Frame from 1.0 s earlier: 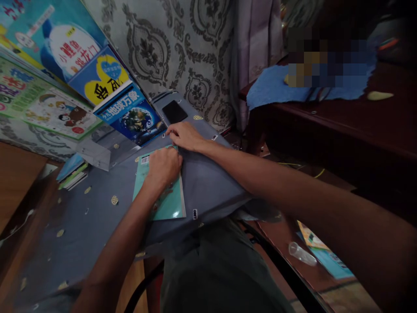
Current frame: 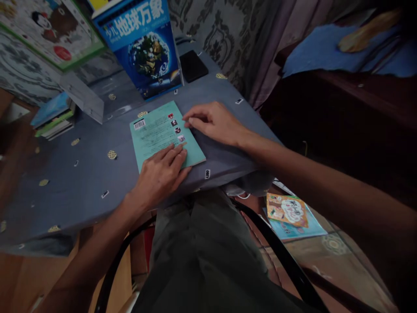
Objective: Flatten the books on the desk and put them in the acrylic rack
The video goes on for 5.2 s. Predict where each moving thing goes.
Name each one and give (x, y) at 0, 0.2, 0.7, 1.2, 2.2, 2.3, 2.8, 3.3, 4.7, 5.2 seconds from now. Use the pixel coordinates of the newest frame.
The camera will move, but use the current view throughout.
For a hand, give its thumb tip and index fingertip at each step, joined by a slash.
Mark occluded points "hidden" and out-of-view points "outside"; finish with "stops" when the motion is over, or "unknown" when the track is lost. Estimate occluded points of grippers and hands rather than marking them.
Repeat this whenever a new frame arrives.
teal and white Journey to the West book: (165, 143) (164, 144) (163, 147) (160, 142) (157, 141) (157, 140) (157, 138) (160, 142) (132, 107) (144, 93)
left hand: (189, 166)/(188, 153) (186, 165)/(188, 155) (182, 162)/(184, 159) (184, 170)/(185, 156) (189, 140)/(180, 140) (187, 138)/(180, 139) (186, 137)/(181, 140) (138, 134)/(141, 128) (84, 113)/(117, 110) (101, 92)/(125, 96)

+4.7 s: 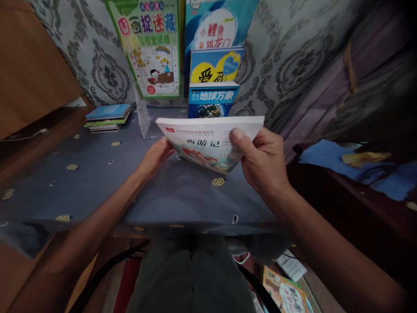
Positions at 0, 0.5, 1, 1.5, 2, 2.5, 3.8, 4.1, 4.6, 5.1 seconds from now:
teal and white Journey to the West book: (207, 146) (211, 137) (195, 168) (197, 172) (196, 174) (192, 174) (179, 170) (178, 167) (181, 170) (185, 163)
left hand: (168, 134)/(180, 138) (183, 125)/(189, 131) (177, 153)/(174, 155) (175, 149)/(177, 146) (172, 150)/(177, 144) (174, 149)/(179, 147) (202, 170)/(196, 170) (202, 174)/(198, 171) (177, 172)/(177, 164) (194, 196)/(193, 174)
right hand: (231, 129)/(221, 131) (233, 127)/(227, 120) (206, 152)/(207, 153) (216, 151)/(214, 150) (182, 156)/(175, 154) (211, 146)/(203, 145) (220, 140)/(212, 142) (212, 156)/(206, 159) (207, 147)/(200, 150) (204, 150)/(197, 151)

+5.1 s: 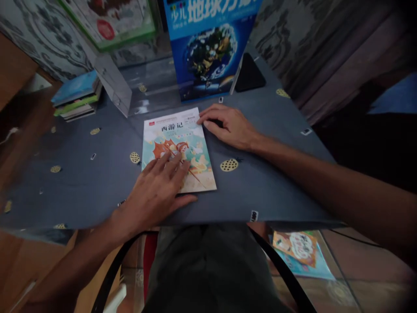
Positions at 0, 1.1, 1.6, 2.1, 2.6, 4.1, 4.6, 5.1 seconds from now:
teal and white Journey to the West book: (177, 150) (175, 154) (178, 156) (178, 156) (178, 155) (187, 154) stops
left hand: (195, 193)/(191, 164) (165, 156)/(168, 148) (152, 136)/(155, 126) (152, 136)/(157, 126) (152, 136)/(156, 125) (152, 119)/(154, 119) (157, 125)/(157, 119) (154, 120)/(156, 119)
right hand: (204, 123)/(195, 126) (185, 167)/(181, 141) (182, 133)/(182, 116) (179, 145)/(170, 137) (186, 135)/(182, 121) (183, 129)/(189, 114) (195, 125)/(196, 109) (197, 105)/(199, 103)

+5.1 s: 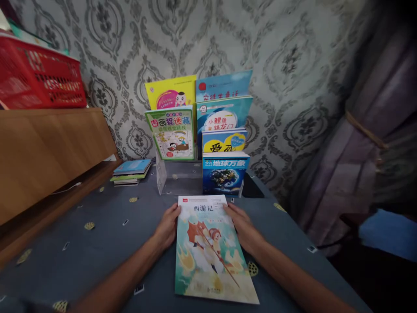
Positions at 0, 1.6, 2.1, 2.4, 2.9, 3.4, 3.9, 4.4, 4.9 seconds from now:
teal and white Journey to the West book: (209, 244) (233, 231) (218, 225) (211, 228) (207, 215) (204, 212) (205, 214) (205, 214) (201, 211)
left hand: (186, 206)/(185, 204) (193, 217)/(198, 222) (178, 224)/(180, 212) (170, 228)/(172, 213) (176, 202)/(180, 203) (184, 220)/(186, 207) stops
right hand: (218, 204)/(218, 202) (257, 238)/(256, 242) (251, 232)/(242, 223) unknown

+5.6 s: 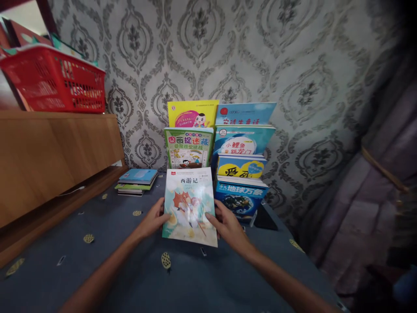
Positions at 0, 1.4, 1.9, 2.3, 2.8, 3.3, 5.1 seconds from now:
teal and white Journey to the West book: (190, 205) (191, 133) (190, 141) (192, 142) (191, 145) (189, 154) (188, 154)
right hand: (204, 212)/(202, 200) (209, 146)/(208, 140) (210, 150)/(209, 149) unknown

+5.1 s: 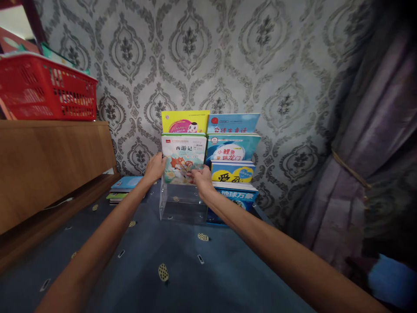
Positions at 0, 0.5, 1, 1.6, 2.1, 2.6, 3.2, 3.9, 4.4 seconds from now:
left hand: (165, 158)/(165, 160) (164, 158)/(164, 160) (164, 161)/(165, 163) (169, 189)/(172, 184) (209, 180)/(210, 171) (214, 180)/(215, 170) (154, 204)/(157, 199) (143, 190)/(142, 187) (139, 202)/(132, 197)

